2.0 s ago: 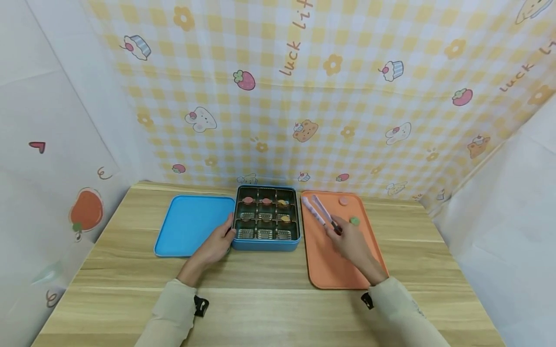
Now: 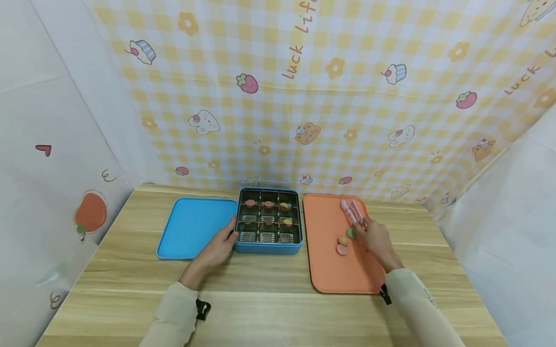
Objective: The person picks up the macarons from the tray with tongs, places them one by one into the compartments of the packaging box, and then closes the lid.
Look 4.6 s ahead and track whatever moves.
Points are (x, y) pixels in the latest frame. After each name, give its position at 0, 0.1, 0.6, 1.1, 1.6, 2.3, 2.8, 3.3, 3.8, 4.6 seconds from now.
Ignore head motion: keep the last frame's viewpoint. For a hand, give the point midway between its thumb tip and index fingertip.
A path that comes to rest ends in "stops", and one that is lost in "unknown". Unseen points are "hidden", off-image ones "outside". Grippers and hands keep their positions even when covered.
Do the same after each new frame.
pink tongs: (354, 215) (354, 215) (351, 215) (343, 215) (331, 215) (314, 218) (297, 221) (290, 224) stops
pink macaron: (347, 204) (346, 204) (344, 204) (335, 204) (322, 203) (303, 204) (287, 208) (278, 211) (275, 213) (275, 215)
right hand: (356, 229) (356, 229) (355, 230) (348, 232) (335, 228) (317, 231) (302, 235) (296, 233) (294, 234) (292, 236)

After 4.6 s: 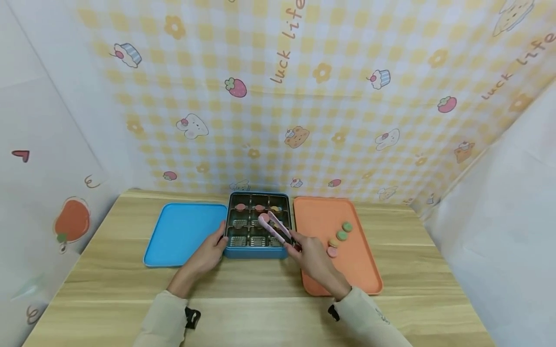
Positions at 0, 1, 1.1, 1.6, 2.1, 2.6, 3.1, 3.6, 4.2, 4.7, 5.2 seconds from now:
pink tongs: (277, 229) (286, 229) (290, 227) (314, 234) (337, 240) (354, 243) (354, 245) (354, 245) (350, 241) (338, 232) (325, 229)
green macaron: (341, 235) (341, 235) (341, 235) (341, 235) (341, 235) (341, 235) (341, 235) (344, 232) (340, 228) (329, 217) (316, 215)
right hand: (283, 239) (291, 241) (296, 242) (322, 247) (345, 255) (362, 258) (361, 262) (360, 258) (357, 253) (345, 246) (329, 245)

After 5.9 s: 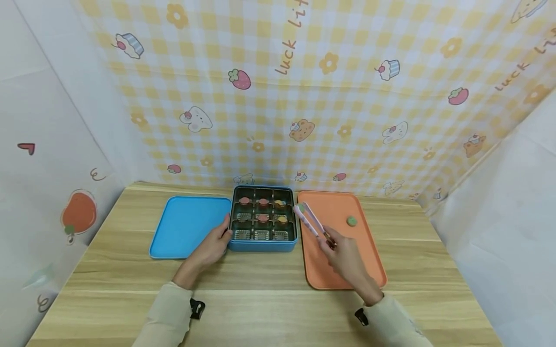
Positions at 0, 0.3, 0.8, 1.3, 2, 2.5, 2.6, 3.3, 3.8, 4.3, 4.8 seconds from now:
pink tongs: (311, 222) (300, 219) (286, 218) (271, 217) (259, 222) (257, 222) (257, 222) (257, 223) (273, 214) (314, 211) (343, 218)
green macaron: (302, 208) (290, 205) (277, 206) (261, 205) (250, 210) (248, 212) (247, 212) (243, 217) stops
right hand: (316, 234) (305, 233) (292, 231) (276, 230) (266, 231) (264, 231) (264, 231) (265, 231) (279, 228) (317, 223) (345, 229)

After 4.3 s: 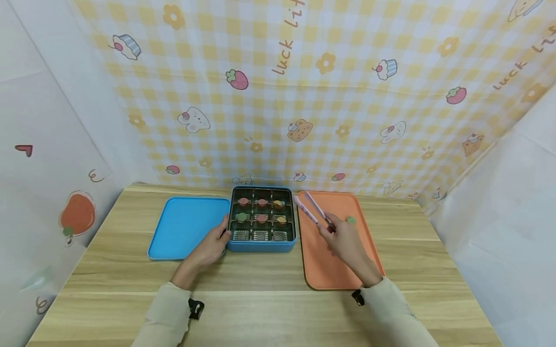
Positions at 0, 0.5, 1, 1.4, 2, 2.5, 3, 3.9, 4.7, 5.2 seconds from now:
pink tongs: (313, 211) (342, 218) (357, 227) (360, 230) (359, 231) (358, 231) (354, 229) (327, 223) (300, 220) (283, 224)
green macaron: (350, 220) (350, 220) (350, 220) (350, 220) (351, 219) (352, 219) (348, 218) (319, 210) (291, 208) (274, 212)
right hand: (315, 223) (344, 229) (360, 237) (366, 241) (364, 243) (362, 245) (360, 245) (330, 237) (305, 235) (290, 238)

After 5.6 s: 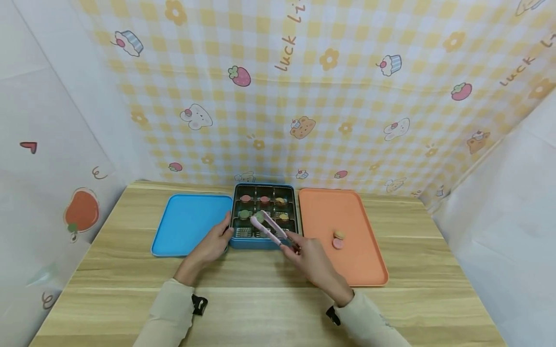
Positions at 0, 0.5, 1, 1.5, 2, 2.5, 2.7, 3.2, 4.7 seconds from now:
pink tongs: (270, 230) (259, 236) (258, 236) (262, 234) (286, 228) (318, 225) (328, 228) (346, 238) (342, 234)
green macaron: (260, 217) (247, 226) (246, 226) (244, 232) stops
yellow macaron: (339, 234) (339, 234) (339, 234) (339, 234) (339, 234) (339, 234) (339, 234) (339, 234) (334, 223)
right hand: (278, 243) (266, 249) (265, 251) (269, 247) (292, 241) (323, 240) (332, 242) (353, 251) (348, 249)

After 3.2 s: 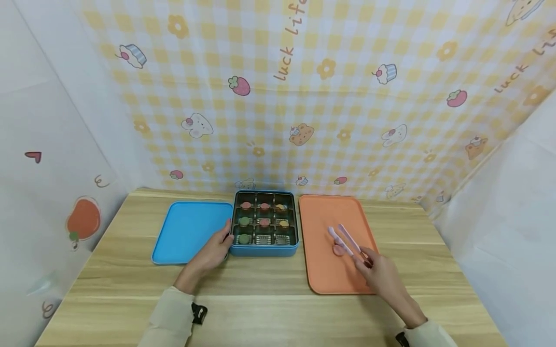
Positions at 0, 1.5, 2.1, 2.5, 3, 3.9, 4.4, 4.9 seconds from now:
pink tongs: (347, 243) (342, 239) (326, 232) (310, 231) (286, 235) (274, 239) stops
yellow macaron: (339, 240) (334, 229) (318, 222) (301, 219) (276, 225) (265, 230) (265, 231) (262, 239)
right hand: (353, 257) (349, 255) (331, 247) (316, 246) (294, 249) (283, 253) stops

